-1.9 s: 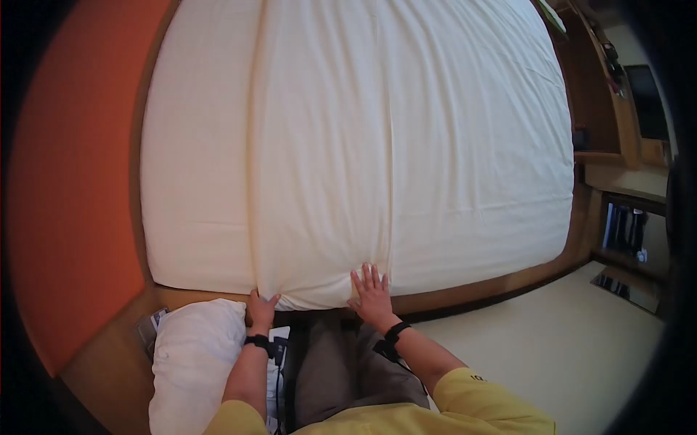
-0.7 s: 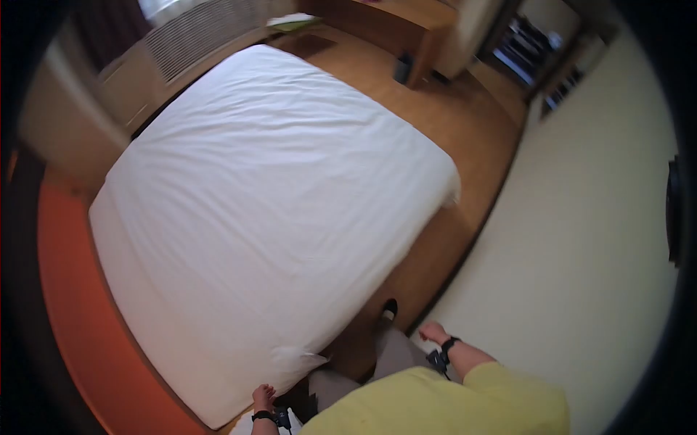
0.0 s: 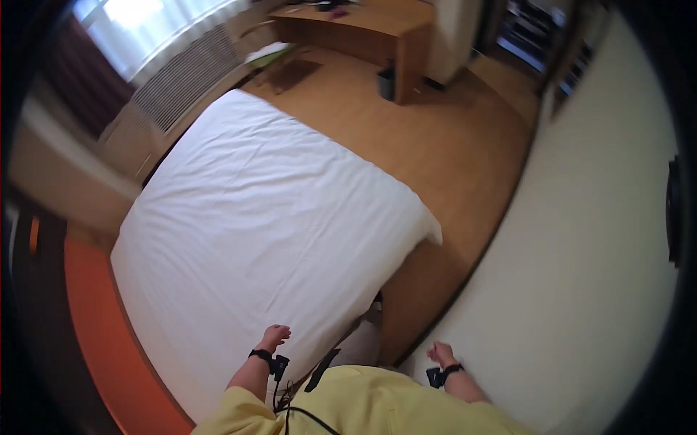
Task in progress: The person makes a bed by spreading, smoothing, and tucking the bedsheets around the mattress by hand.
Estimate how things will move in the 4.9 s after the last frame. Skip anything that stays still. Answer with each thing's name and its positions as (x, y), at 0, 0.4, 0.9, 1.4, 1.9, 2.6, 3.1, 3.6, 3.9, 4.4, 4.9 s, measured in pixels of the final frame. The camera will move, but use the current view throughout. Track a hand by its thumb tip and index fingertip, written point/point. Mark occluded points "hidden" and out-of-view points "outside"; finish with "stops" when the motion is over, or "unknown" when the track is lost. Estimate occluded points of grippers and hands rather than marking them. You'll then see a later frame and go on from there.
left hand: (287, 328)/(288, 329) (284, 345)/(287, 349) (348, 252)/(351, 260) (411, 216)/(413, 228) (360, 189)/(364, 198) (281, 81)/(281, 87) (245, 89)/(249, 90) (203, 79)/(205, 81) (202, 79)/(205, 80) (184, 106)/(185, 108) (133, 140)/(136, 141)
right hand: (435, 344)/(434, 350) (472, 320)/(470, 322) (513, 195)/(512, 200) (505, 131)/(504, 134) (440, 89)/(443, 91) (348, 44)/(351, 45) (271, 42)/(272, 41) (223, 48)/(224, 47) (202, 59)/(203, 58) (166, 89)/(168, 88) (124, 131)/(125, 131)

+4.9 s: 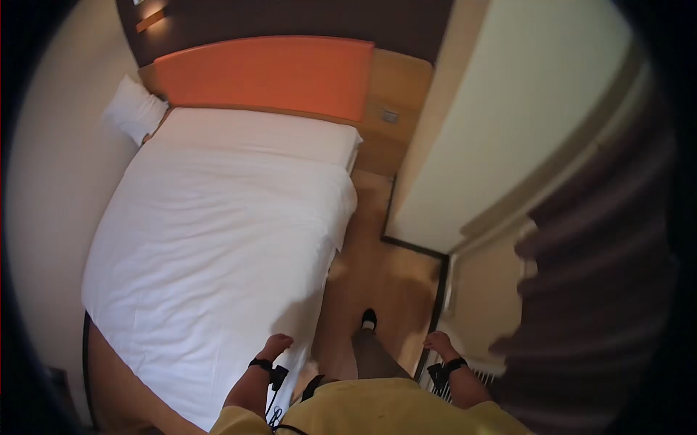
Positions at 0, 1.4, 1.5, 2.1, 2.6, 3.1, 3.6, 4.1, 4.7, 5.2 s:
white duvet: (212, 256) (197, 234) (199, 230) (202, 212) (197, 205) (209, 204) (200, 203) (199, 215) (203, 238) (199, 242)
left hand: (292, 341)/(291, 341) (299, 243)/(298, 254) (304, 241)/(304, 253) (292, 205)/(286, 215) (285, 184)/(282, 190) (320, 188)/(317, 196) (304, 218)/(304, 228) (306, 222)/(308, 232) (290, 269)/(296, 271) (293, 269)/(301, 271)
right hand: (427, 336)/(426, 338) (322, 190)/(326, 186) (325, 182)/(327, 180) (308, 187)/(310, 186) (299, 190)/(288, 188) (343, 164)/(344, 169) (335, 177)/(336, 177) (335, 175)/(338, 174) (299, 240)/(302, 247) (315, 230)/(316, 233)

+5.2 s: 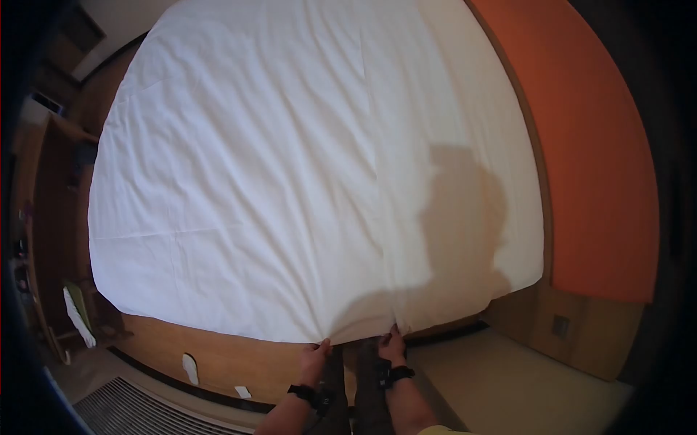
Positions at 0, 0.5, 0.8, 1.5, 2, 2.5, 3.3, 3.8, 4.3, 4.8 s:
white duvet: (289, 158) (274, 167) (259, 151) (259, 151) (259, 151) (259, 151) (162, 176) (140, 184) (142, 186) (132, 194)
left hand: (326, 341)/(328, 348) (321, 346)/(319, 354) (299, 360)/(302, 363) (191, 409)/(194, 409) (115, 350)/(120, 351) (95, 274)/(101, 277) (109, 272)/(113, 270) (76, 278)/(76, 267) (83, 248)/(89, 250) (88, 253)/(94, 255)
right hand: (396, 325)/(392, 327) (391, 332)/(386, 337) (390, 353)/(391, 356) (334, 369)/(339, 364) (191, 348)/(198, 348) (122, 312)/(127, 315) (77, 285)/(79, 283) (77, 269)/(82, 270) (77, 270)/(79, 275) (74, 270)/(77, 272)

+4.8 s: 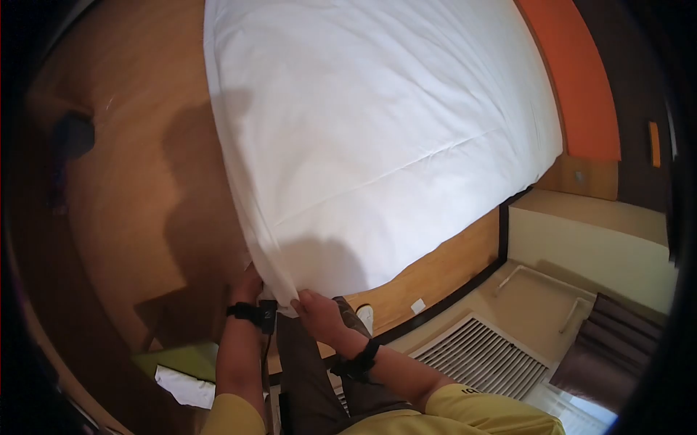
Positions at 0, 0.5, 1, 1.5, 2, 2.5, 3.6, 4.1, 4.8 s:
white duvet: (376, 109) (383, 115) (392, 99) (388, 101) (388, 99) (386, 101) (390, 51) stops
left hand: (269, 253)/(275, 250) (272, 262)/(262, 252) (275, 261)/(282, 260) (233, 297)/(226, 285) (244, 273)/(267, 270) (219, 280)/(218, 273) (172, 385)/(180, 387) (48, 312)/(54, 329) unknown
right hand: (296, 301)/(302, 301) (300, 308)/(304, 307) (301, 310)/(306, 309) (277, 307)/(277, 307) (275, 312)/(276, 311) (267, 335)/(266, 333) (407, 368)/(401, 370) (319, 303)/(317, 312) (187, 91)/(184, 106)

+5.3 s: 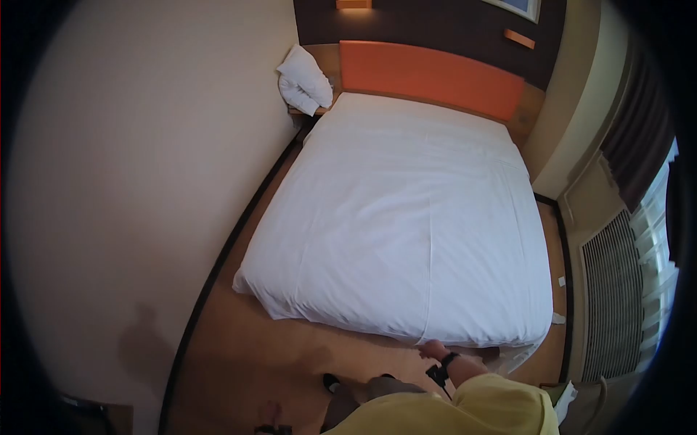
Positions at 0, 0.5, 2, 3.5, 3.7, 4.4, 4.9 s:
white duvet: (397, 217) (397, 217) (345, 231) (343, 236) (337, 232) (345, 224) (352, 229)
left hand: (279, 402)/(279, 404) (257, 340)/(255, 342) (235, 260)/(239, 266) (219, 260)/(225, 259) (210, 247)/(217, 244) (213, 273)/(212, 272) (247, 279)/(246, 284)
right hand: (418, 350)/(421, 353) (386, 361)/(386, 363) (225, 296)/(226, 299) (257, 281)/(254, 287) (247, 275)/(241, 282) (240, 311)/(238, 317) (293, 304)/(289, 307)

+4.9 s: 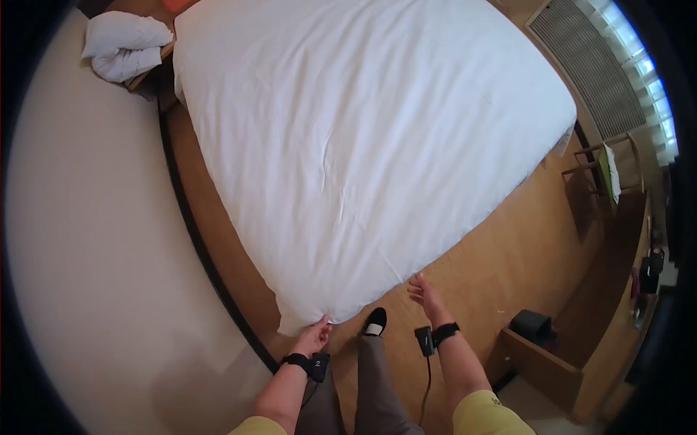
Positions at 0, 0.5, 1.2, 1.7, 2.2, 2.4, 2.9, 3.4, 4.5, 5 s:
white duvet: (359, 120) (346, 111) (376, 92) (376, 92) (376, 92) (376, 92) (376, 92) (376, 92) (479, 45) (470, 48)
left hand: (325, 320)/(329, 325) (329, 327)/(331, 332) (232, 377)/(235, 379) (237, 379)/(240, 381) (315, 383)/(314, 386) (386, 368)/(381, 371) (547, 230)/(546, 236) (562, 171)/(561, 176) (559, 147)/(562, 150) (558, 151)/(559, 155)
right hand: (419, 281)/(412, 288) (419, 278)/(418, 283) (360, 365)/(368, 366) (349, 367)/(352, 371) (495, 372)/(491, 375) (535, 367)/(532, 369) (574, 310)/(572, 312) (608, 201)/(606, 204) (581, 118)/(581, 121) (582, 117)/(584, 120)

